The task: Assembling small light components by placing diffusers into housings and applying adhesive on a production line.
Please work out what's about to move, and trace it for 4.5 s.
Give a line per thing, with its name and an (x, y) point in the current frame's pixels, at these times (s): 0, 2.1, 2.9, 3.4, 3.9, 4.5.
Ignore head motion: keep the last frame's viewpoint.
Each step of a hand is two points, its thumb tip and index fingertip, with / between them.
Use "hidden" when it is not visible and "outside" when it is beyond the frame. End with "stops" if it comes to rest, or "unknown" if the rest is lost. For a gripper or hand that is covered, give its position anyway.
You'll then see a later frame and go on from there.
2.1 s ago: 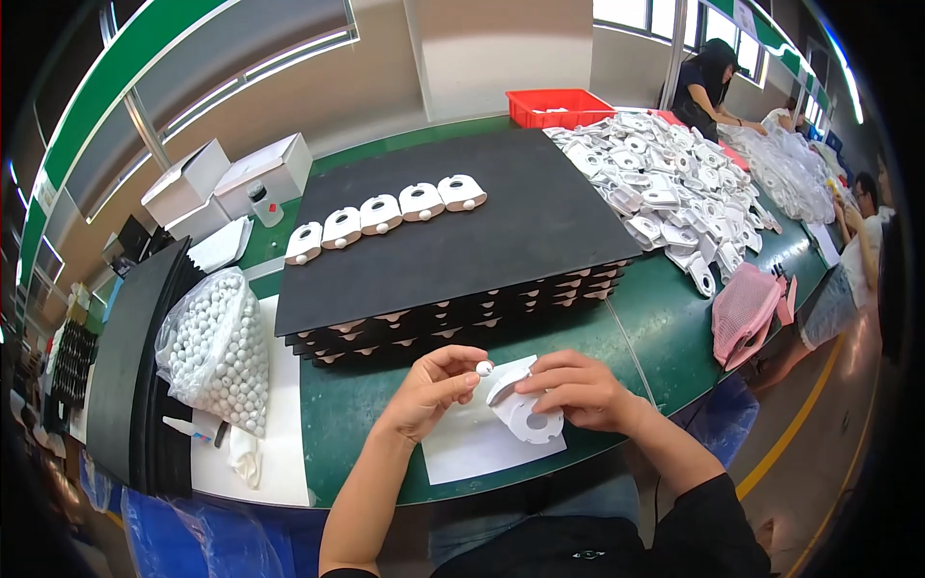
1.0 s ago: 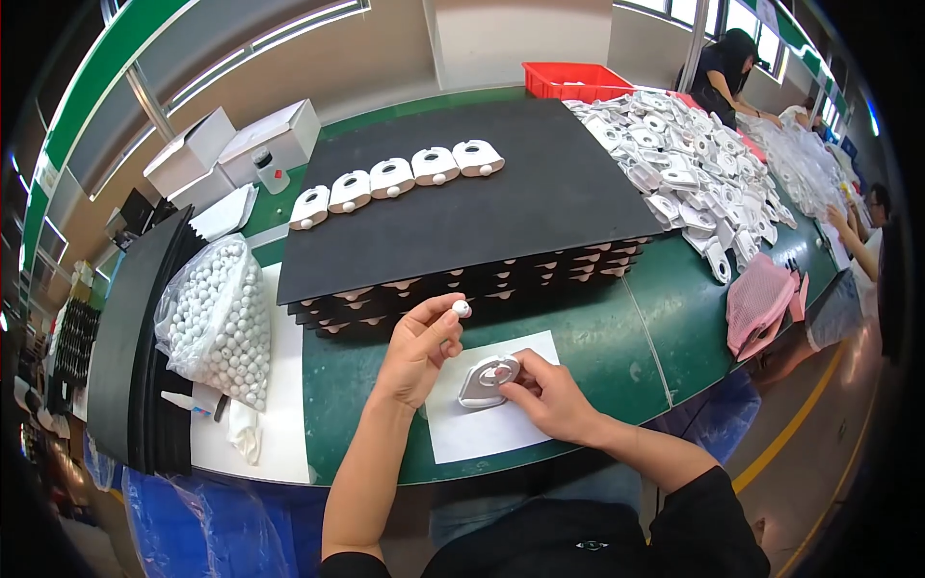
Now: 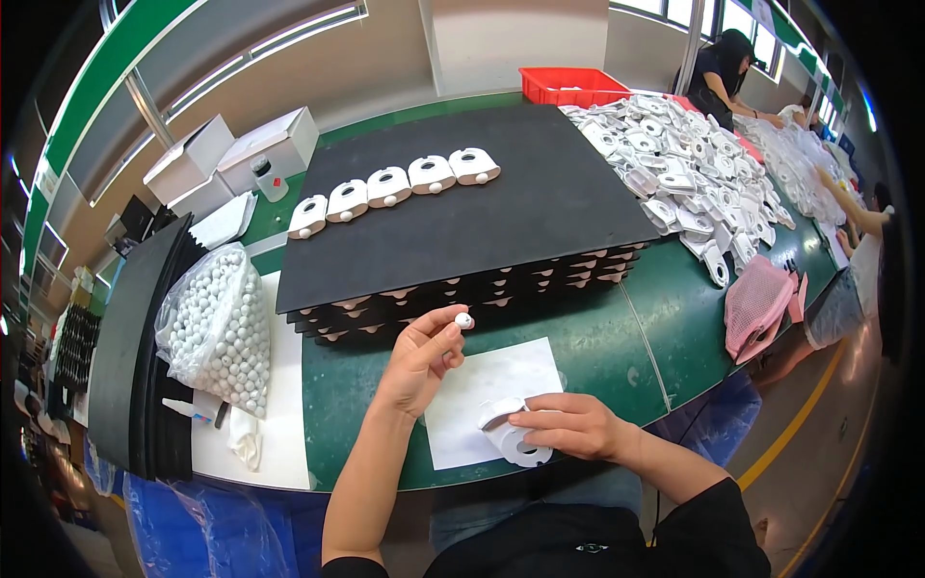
white plastic housing: (515, 433) (484, 390) (499, 384) (493, 391) (539, 341) (539, 338)
small white diffuser dome: (464, 321) hidden (464, 319) (464, 320) (487, 341) (496, 354)
right hand: (542, 437)/(537, 433) (508, 391)/(504, 379) (519, 382)/(515, 372) (510, 393)/(504, 378) (541, 349)/(534, 332) (543, 340)/(541, 333)

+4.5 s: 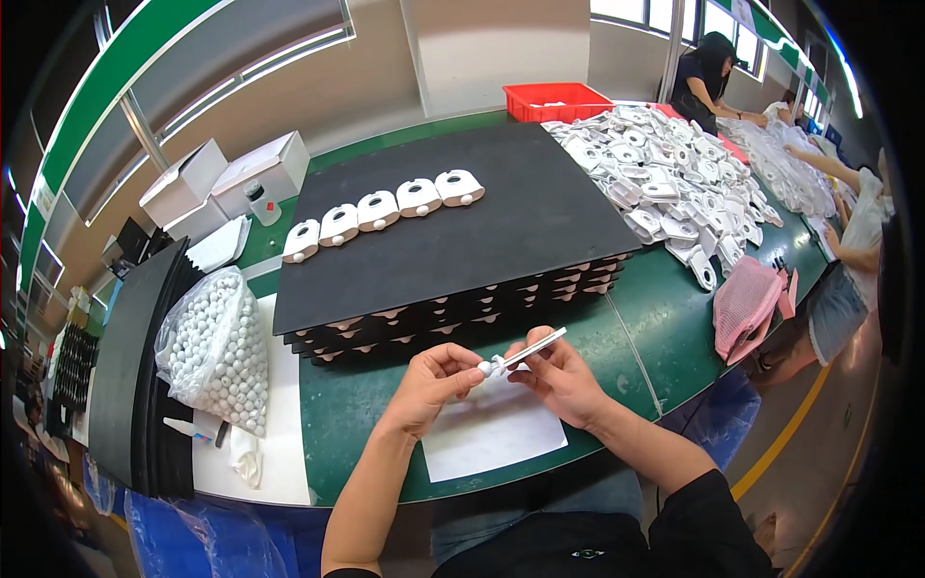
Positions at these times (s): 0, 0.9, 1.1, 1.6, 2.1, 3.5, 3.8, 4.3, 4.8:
white plastic housing: (528, 351) (524, 166) (501, 180) stops
small white diffuser dome: (486, 368) (534, 187) (509, 193) stops
crumpled white cloth: (246, 457) (246, 457) (246, 457) (239, 460) (373, 432) (374, 401) (413, 399) (496, 415) (311, 461)
left hand: (485, 375)/(480, 367) (341, 386)/(338, 386) (224, 446)/(221, 441) (249, 461)/(231, 449) (358, 435)/(358, 432) (385, 419)/(361, 384) (426, 412)/(405, 391) (490, 436)/(496, 426) (317, 478)/(303, 473)
right hand: (532, 353)/(530, 347) (531, 158)/(535, 149) (519, 169)/(517, 157) (573, 316)/(566, 315) (575, 304)/(570, 298) (577, 300)/(572, 293) (577, 304)/(572, 299) (576, 310)/(570, 311) (581, 309)/(575, 311)

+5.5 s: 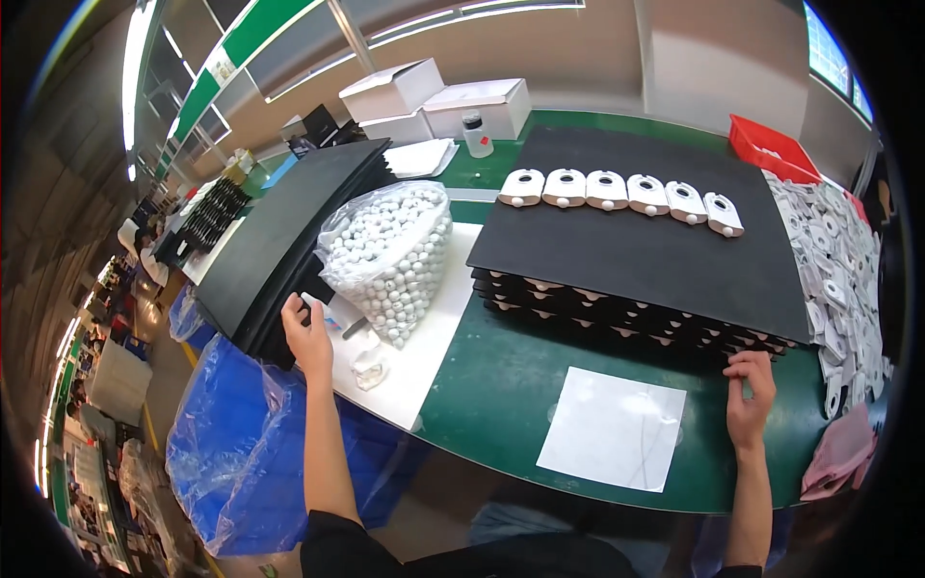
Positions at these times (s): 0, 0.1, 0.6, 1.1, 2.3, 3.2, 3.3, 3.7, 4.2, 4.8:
small glue bottle: (330, 316) (327, 318) (640, 402) (696, 403) (679, 420) (680, 390) (676, 394) (666, 416) (331, 317) (335, 315)
white glue bottle cap: (309, 301) (304, 299) (620, 367) (577, 307) (623, 353) (620, 348) (621, 351) (649, 395) (302, 310) hidden
left hand: (316, 306)/(297, 298) (312, 301)/(305, 300) (626, 377)/(644, 354) (577, 312)/(569, 295) (625, 367)/(622, 349) (617, 357)/(620, 344) (617, 360)/(620, 349) (658, 414)/(660, 396) (319, 304)/(315, 305) (313, 290)/(293, 283)
right hand: (737, 376)/(735, 375) (736, 373)/(733, 373) (670, 400)/(656, 364) (683, 410)/(704, 390) (666, 421)/(687, 416) (682, 401)/(685, 389) (677, 404)/(681, 390) (677, 418)/(661, 418) (718, 380)/(706, 384) (706, 382)/(703, 382)

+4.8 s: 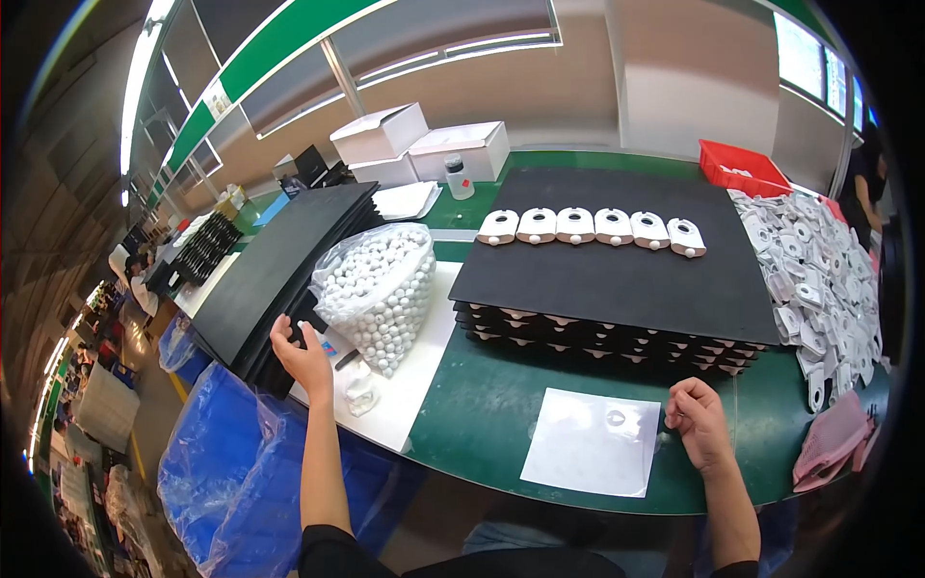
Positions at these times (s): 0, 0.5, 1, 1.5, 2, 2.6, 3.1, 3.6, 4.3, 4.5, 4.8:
white plastic housing: hidden hidden hidden hidden (730, 414) (656, 414) (623, 410) (656, 396) (667, 394) (658, 395) (655, 388)
small white diffuser dome: hidden hidden hidden hidden (606, 367) (614, 362) (610, 357) (615, 369) (627, 402) stops
handful of white diffuser domes: hidden hidden hidden (491, 342) (579, 395) (578, 393) (584, 389) (580, 402) (606, 394) (606, 396) (595, 393)
left hand: (308, 324)/(288, 317) (372, 260)/(366, 258) (327, 231)/(322, 225) (488, 305)/(498, 315) (615, 365)/(619, 362) (612, 363)/(620, 353) (608, 355)/(616, 358) (616, 374)/(622, 362) (629, 414)/(626, 398) (633, 421)/(619, 405) (639, 427)/(603, 411)
right hand: (680, 393)/(677, 394) (674, 395)/(668, 393) (802, 385)/(811, 380) (814, 375)/(814, 376) (746, 426)/(745, 411) (674, 422)/(674, 412) (640, 417)/(641, 409) (659, 404)/(657, 393) (670, 397)/(667, 392) (666, 401)/(660, 391) (662, 402)/(653, 389)

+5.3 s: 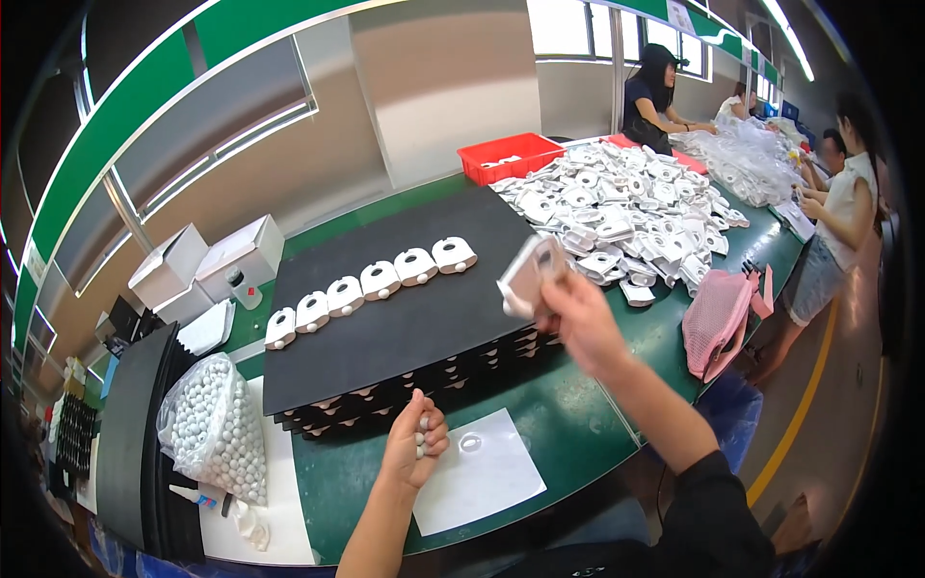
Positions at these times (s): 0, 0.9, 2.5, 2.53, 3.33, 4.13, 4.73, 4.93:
white plastic housing: (530, 275) (494, 241) stops
small white diffuser dome: (510, 308) (504, 253) stops
handful of white diffuser domes: (422, 436) (436, 433) (428, 448) (428, 449) (443, 459) stops
small white diffuser dome: hidden hidden (441, 397) (442, 397) (471, 412) stops
left hand: (416, 393)/(427, 412) (431, 395)/(447, 400) (429, 396)/(446, 402) (431, 397)/(447, 402) (461, 411)/(472, 414) (465, 414)/(470, 420) stops
right hand: (548, 286)/(540, 281) (625, 279)/(629, 264) (567, 385)/(564, 361) (562, 385)/(559, 361) (490, 395)/(485, 397) (481, 415)/(477, 413) stops

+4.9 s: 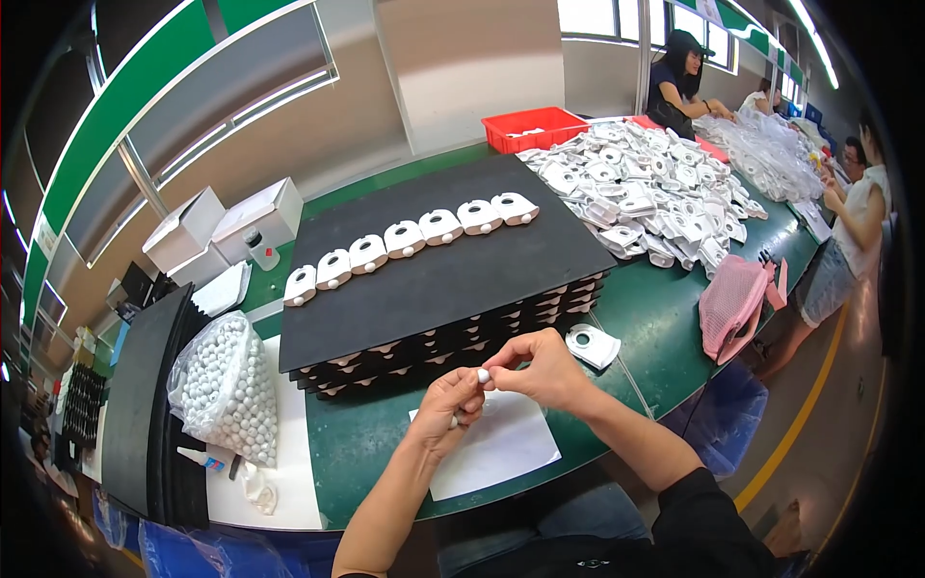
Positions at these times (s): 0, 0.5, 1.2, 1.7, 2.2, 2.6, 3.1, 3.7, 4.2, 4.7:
handful of white diffuser domes: (455, 419) (456, 413) (444, 413) (440, 413) (478, 389) hidden hidden hidden hidden hidden
small white diffuser dome: (483, 376) (474, 366) (461, 359) (450, 358) (505, 327) (475, 243) (449, 255) (442, 266) stops
left hand: (475, 372)/(482, 383) (456, 362)/(477, 372) (457, 366)/(459, 348) (447, 363)/(455, 357) (497, 333)/(501, 316) (471, 256)/(472, 236) (448, 260)/(444, 248) (436, 266)/(439, 259) stops
right hand: (490, 375)/(490, 371) (600, 309)/(595, 316) (630, 319)/(623, 319) (601, 331)/(608, 321) (522, 350)/(531, 319) (492, 257)/(489, 235) (464, 264)/(454, 248) (459, 272)/(452, 260) (459, 272)/(454, 261) unknown

